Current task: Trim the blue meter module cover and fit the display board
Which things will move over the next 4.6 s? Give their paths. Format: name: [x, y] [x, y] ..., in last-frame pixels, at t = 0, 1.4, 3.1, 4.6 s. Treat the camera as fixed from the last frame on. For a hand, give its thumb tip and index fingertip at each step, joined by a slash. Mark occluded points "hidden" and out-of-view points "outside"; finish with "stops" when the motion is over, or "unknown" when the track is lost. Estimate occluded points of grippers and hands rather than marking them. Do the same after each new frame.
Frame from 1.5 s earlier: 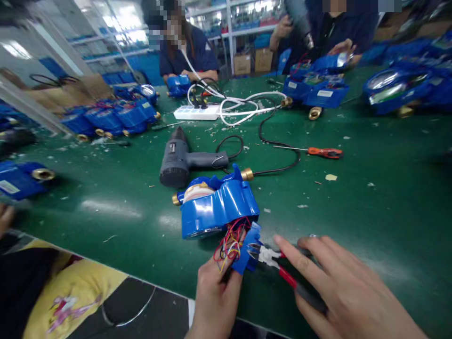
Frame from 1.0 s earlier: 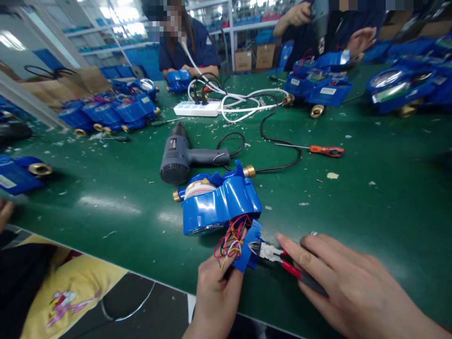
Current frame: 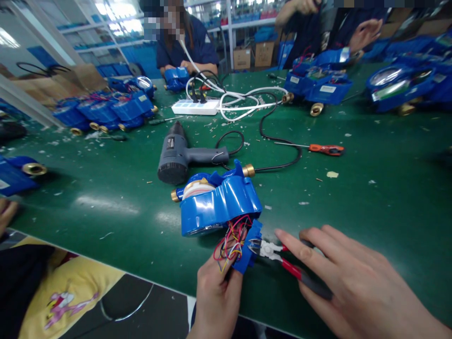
red-handled cutting pliers: [286, 257] [295, 264] [294, 256] [284, 259]
right hand: [306, 264]/[279, 234] [316, 272]/[288, 246] [305, 264]/[281, 243] [304, 258]/[279, 236]

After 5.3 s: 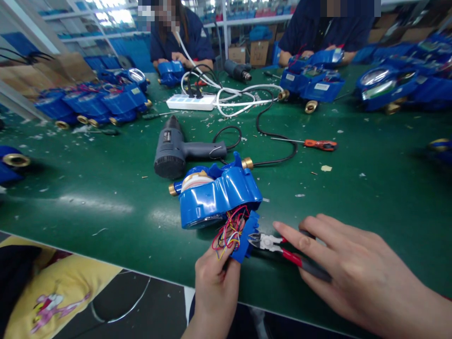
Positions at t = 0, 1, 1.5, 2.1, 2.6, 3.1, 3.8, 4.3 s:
red-handled cutting pliers: [285, 248] [288, 248] [297, 236] [289, 234] [307, 227] [290, 236] [313, 218] [290, 236]
right hand: [306, 253]/[279, 228] [306, 253]/[283, 229] [308, 243]/[292, 217] [304, 239]/[285, 219] [315, 233]/[298, 211] [307, 243]/[278, 215] [313, 228]/[296, 200] [304, 241]/[275, 217]

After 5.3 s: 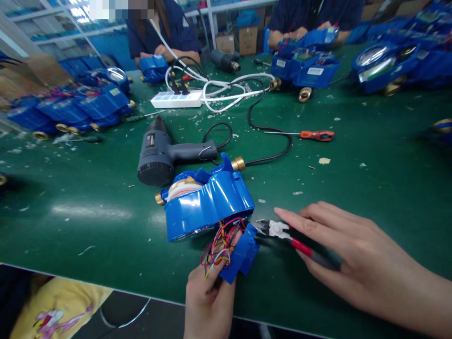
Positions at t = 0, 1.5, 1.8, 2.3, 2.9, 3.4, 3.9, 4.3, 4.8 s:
red-handled cutting pliers: [294, 235] [369, 233] [320, 223] [268, 220] [289, 244] [281, 243] [314, 221] [293, 236] [288, 238]
blue module cover with wires: [241, 253] [240, 254] [239, 256] [237, 257] [232, 254] [234, 252] [233, 257] [235, 281] [237, 285]
left hand: [232, 260]/[239, 251] [236, 259]/[237, 238] [236, 258]/[233, 244] [236, 261]/[234, 243] [235, 256]/[232, 241] [233, 258]/[232, 240] [234, 260]/[227, 247] [235, 263]/[223, 245] [236, 262]/[226, 248]
right hand: [307, 240]/[278, 211] [335, 210]/[328, 177] [313, 222]/[297, 214] [258, 231]/[258, 239] [306, 245]/[279, 225] [295, 243]/[272, 224] [309, 232]/[295, 206] [305, 236]/[279, 213] [296, 238]/[267, 226]

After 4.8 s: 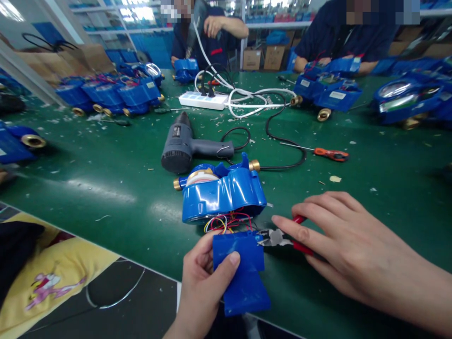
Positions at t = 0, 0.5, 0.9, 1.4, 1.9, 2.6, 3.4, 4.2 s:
red-handled cutting pliers: [294, 237] [294, 243] [290, 240] [290, 243] [297, 235] [290, 236] [310, 219] [282, 255]
blue module cover with wires: [241, 270] [237, 273] [236, 268] [234, 269] [235, 268] [255, 263] [253, 242] [245, 241]
left hand: [244, 249]/[234, 238] [239, 250]/[230, 240] [240, 246]/[234, 238] [239, 249]/[236, 246] [236, 247]/[236, 239] [250, 256]/[244, 243] [247, 257]/[250, 236] [233, 258]/[241, 239]
right hand: [302, 238]/[275, 224] [302, 245]/[279, 231] [301, 246]/[270, 222] [298, 243]/[273, 229] [304, 242]/[280, 235] [284, 230]/[274, 234] [304, 221]/[299, 208] [301, 263]/[275, 234]

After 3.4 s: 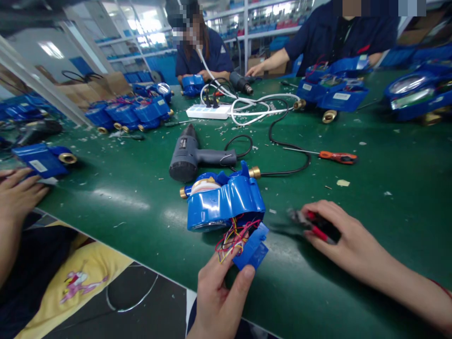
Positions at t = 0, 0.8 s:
red-handled cutting pliers: [314, 226] [281, 262]
left hand: [247, 264]/[249, 243] [235, 264]/[241, 246]
right hand: [307, 228]/[301, 214] [301, 271]/[275, 241]

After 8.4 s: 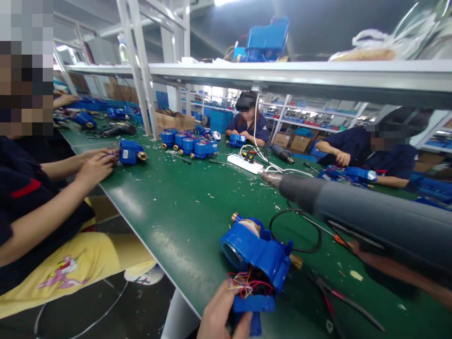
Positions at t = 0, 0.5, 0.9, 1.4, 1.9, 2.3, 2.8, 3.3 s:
red-handled cutting pliers: [325, 292] [325, 292] [325, 292] [354, 315] outside outside outside [320, 336]
blue module cover with wires: [254, 306] [259, 310] [264, 314] [269, 318] [264, 316] stops

